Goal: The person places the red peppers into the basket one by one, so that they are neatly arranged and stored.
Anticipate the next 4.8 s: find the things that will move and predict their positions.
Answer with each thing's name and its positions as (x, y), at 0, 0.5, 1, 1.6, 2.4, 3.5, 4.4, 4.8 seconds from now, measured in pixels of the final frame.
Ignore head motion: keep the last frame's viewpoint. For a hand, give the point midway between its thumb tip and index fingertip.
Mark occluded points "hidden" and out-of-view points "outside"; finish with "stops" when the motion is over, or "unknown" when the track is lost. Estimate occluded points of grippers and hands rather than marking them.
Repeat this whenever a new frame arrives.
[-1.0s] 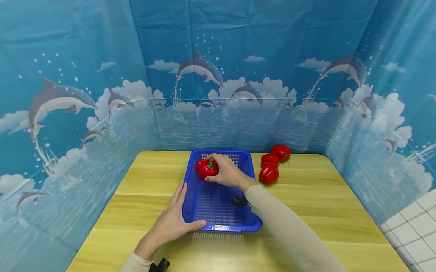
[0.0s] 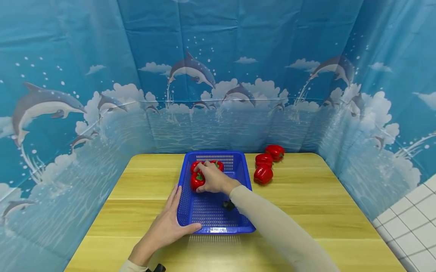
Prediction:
right hand: (202, 182) (200, 183) (202, 181) (204, 176) (226, 164) (260, 159) (268, 167) (269, 168)

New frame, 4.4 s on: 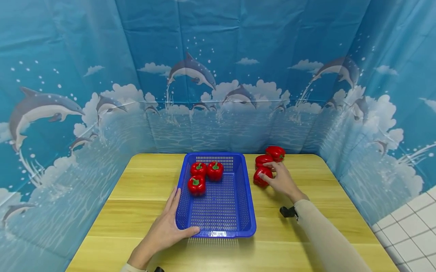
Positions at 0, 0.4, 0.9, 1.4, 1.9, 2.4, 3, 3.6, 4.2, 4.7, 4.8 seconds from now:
red bell pepper: (262, 177) (262, 176) (261, 177) (260, 178) (260, 180) (260, 180) (260, 181) (260, 178) (260, 173) (259, 169) (258, 169)
right hand: (268, 169) (270, 170) (268, 174) (267, 177) (268, 178) (268, 179) (268, 180) (269, 176) (266, 172) (265, 169) (265, 168)

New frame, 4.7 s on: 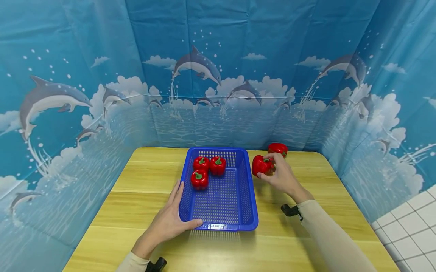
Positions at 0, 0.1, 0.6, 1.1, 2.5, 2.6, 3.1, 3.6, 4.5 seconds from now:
red bell pepper: (262, 165) (262, 165) (259, 161) (253, 160) (231, 162) (230, 162) (224, 164) (220, 166) (217, 173)
right hand: (268, 166) (268, 165) (265, 163) (259, 162) (237, 165) (235, 165) (228, 163) (224, 165) (221, 173)

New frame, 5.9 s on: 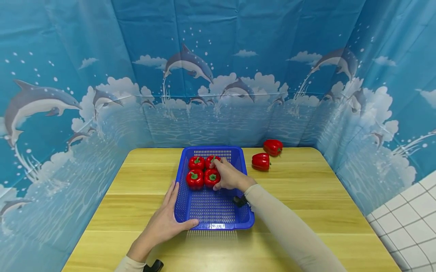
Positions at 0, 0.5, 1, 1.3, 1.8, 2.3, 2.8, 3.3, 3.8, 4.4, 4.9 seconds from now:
right hand: (218, 178) (219, 176) (220, 171) (224, 167) (237, 161) (259, 157) (268, 158) stops

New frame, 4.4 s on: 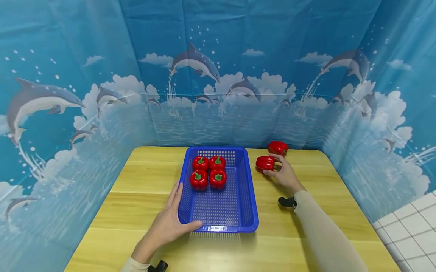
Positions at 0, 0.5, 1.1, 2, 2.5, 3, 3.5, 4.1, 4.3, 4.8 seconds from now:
red bell pepper: (265, 164) (264, 166) (261, 166) (261, 164) (258, 163) (252, 164) (248, 165) (235, 168) (230, 170) (219, 174)
right hand: (274, 162) (273, 163) (269, 164) (270, 161) (267, 161) (261, 162) (256, 163) (243, 166) (238, 167) (225, 173)

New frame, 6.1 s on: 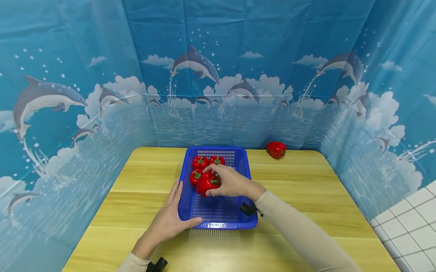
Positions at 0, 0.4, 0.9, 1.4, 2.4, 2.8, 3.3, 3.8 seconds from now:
red bell pepper: (207, 184) (205, 189) (203, 194) (199, 196) stops
right hand: (211, 183) (209, 190) (206, 195) (205, 194) (208, 190) (216, 181) (231, 172) (247, 162)

